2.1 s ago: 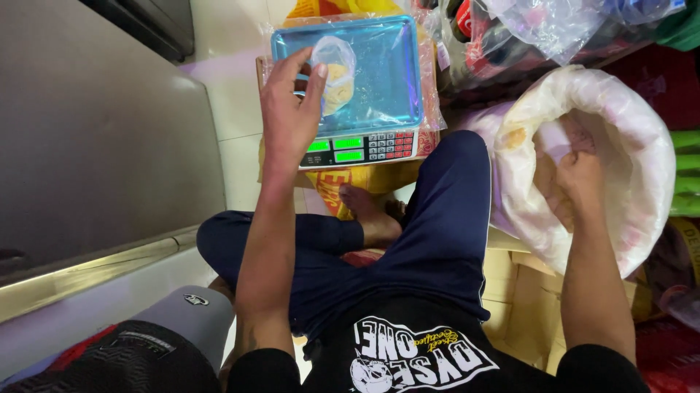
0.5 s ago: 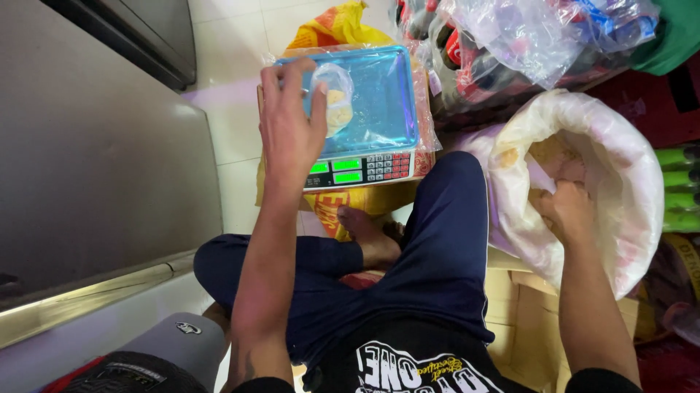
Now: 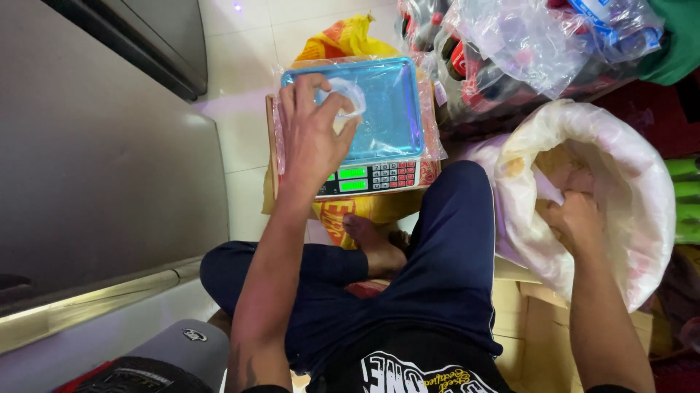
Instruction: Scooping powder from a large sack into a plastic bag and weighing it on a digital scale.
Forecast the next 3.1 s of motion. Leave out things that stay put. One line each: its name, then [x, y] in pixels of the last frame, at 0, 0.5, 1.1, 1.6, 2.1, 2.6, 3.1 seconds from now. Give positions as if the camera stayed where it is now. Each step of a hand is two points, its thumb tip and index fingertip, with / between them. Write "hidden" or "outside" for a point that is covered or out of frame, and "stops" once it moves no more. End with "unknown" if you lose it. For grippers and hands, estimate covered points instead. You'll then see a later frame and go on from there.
small clear plastic bag of powder: [346, 106] [349, 120] [351, 105] [351, 104] [355, 105] [351, 117] [343, 107]
left hand: [355, 119]/[347, 109] [351, 88]/[365, 92] [344, 99]/[318, 71] [323, 93]/[323, 60] [344, 111]/[347, 92] [350, 83]/[368, 82] [326, 88]/[322, 78]

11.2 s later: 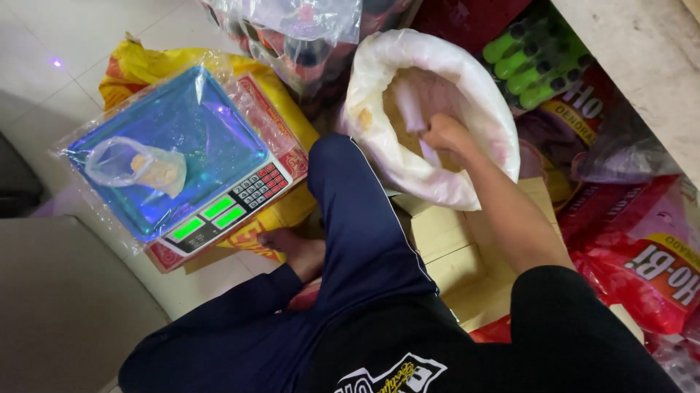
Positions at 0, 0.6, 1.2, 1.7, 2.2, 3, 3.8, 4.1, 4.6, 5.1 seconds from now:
white plastic scoop: [413, 118] [412, 111] [404, 99] [416, 95] [425, 110] [427, 116] [363, 115] [251, 135] [159, 151] [152, 161]
left hand: [33, 303]/[2, 296] [74, 318]/[40, 313] [128, 326]/[105, 323] [214, 318]/[193, 316] [229, 312]/[208, 304] [194, 294]/[189, 286] [82, 190]/[77, 185] [78, 174]/[76, 168] [84, 195]/[71, 184] [88, 202]/[75, 191]
right hand: [424, 140]/[433, 139] [427, 127]/[436, 119] [417, 113]/[421, 109] [419, 109]/[429, 100] [439, 136]/[447, 128] [443, 147]/[454, 133] [400, 144]/[398, 117] [303, 149]/[289, 122] [216, 150]/[199, 121] [200, 151]/[184, 125]

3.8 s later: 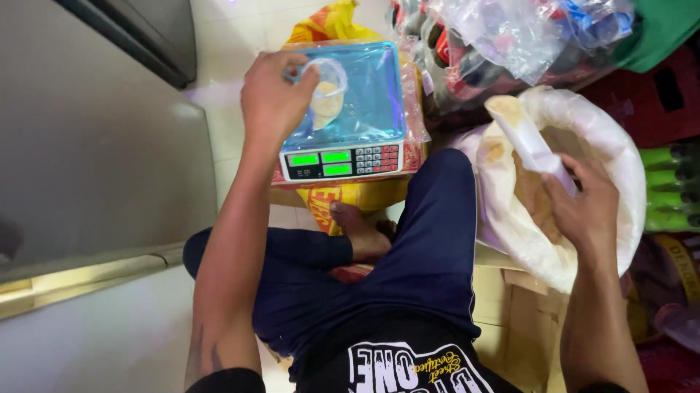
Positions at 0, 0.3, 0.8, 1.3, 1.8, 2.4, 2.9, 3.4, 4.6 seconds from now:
small clear plastic bag of powder: [326, 92] [329, 91] [330, 80] [328, 86] [331, 89] [325, 89] [323, 89] [323, 72] [322, 84]
white plastic scoop: [527, 140] [441, 102] [380, 74] [369, 78] [348, 69] [324, 62] [321, 55] [401, 21] [453, 130]
left hand: [312, 71]/[305, 67] [316, 59]/[313, 55] [310, 75]/[306, 63] [310, 81]/[308, 69] [310, 81]/[310, 68] [309, 63]/[309, 54] [303, 59]/[301, 53] [327, 85]/[321, 63] [296, 79]/[305, 47]
right hand: [546, 179]/[558, 156] [476, 135]/[479, 108] [423, 95]/[425, 68] [412, 89]/[413, 65] [390, 71]/[390, 53] [352, 52]/[357, 55] [359, 44]/[362, 47] [455, 47]/[466, 15] [465, 169]/[470, 153]

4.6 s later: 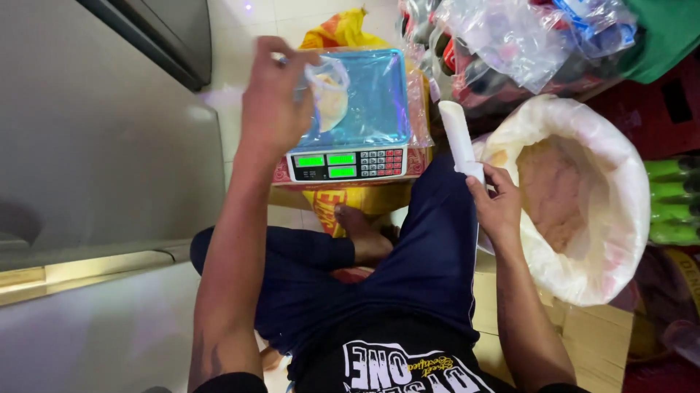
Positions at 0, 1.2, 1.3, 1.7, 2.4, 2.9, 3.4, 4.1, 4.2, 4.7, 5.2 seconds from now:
white plastic scoop: [460, 142] [457, 151] [458, 151] [454, 149] [453, 155] [455, 153] [454, 157] [498, 161] [509, 163] [580, 206] [547, 197]
left hand: [302, 90]/[311, 60] [336, 38]/[343, 25] [329, 48]/[332, 34] [313, 91]/[314, 84] [334, 65]/[359, 54] [316, 88]/[319, 83] [321, 65]/[331, 34] [324, 73]/[304, 22] [317, 76]/[304, 23] [215, 116]/[218, 106] [248, 227]/[235, 223]
right hand: [471, 181]/[477, 166] [465, 189]/[469, 173] [465, 189]/[470, 173] [463, 189]/[467, 173] [461, 192]/[465, 177] [462, 192]/[466, 178] [462, 194]/[467, 180] [501, 203]/[510, 186] [513, 206]/[525, 192] [577, 236]/[587, 241] [556, 222]/[559, 219]

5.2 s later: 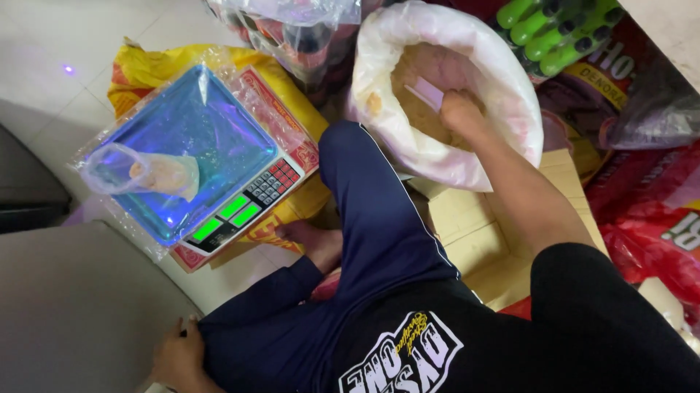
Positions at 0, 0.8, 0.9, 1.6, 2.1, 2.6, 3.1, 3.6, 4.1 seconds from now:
small clear plastic bag of powder: [143, 172] [143, 172] [143, 172] [143, 172] [143, 172] [143, 172] [143, 172] [115, 175] [122, 180]
white plastic scoop: [427, 93] [404, 69] [403, 66] [411, 68] [424, 82] [427, 90] [290, 99] [115, 149] [104, 159]
left hand: [192, 319]/[180, 322] [192, 318]/[187, 320] [193, 318]/[188, 321] [236, 300]/[229, 301] [277, 293]/[269, 278] [223, 262]/[199, 245] [32, 221]/[36, 211] [53, 197]/[45, 188] [58, 199]/[50, 189]
right hand: [446, 110]/[448, 105] [416, 85]/[422, 73] [414, 84]/[421, 67] [419, 84]/[424, 63] [442, 111]/[447, 97] [446, 123]/[457, 101] [338, 126]/[325, 96] [170, 138]/[137, 114] [148, 138]/[108, 116]

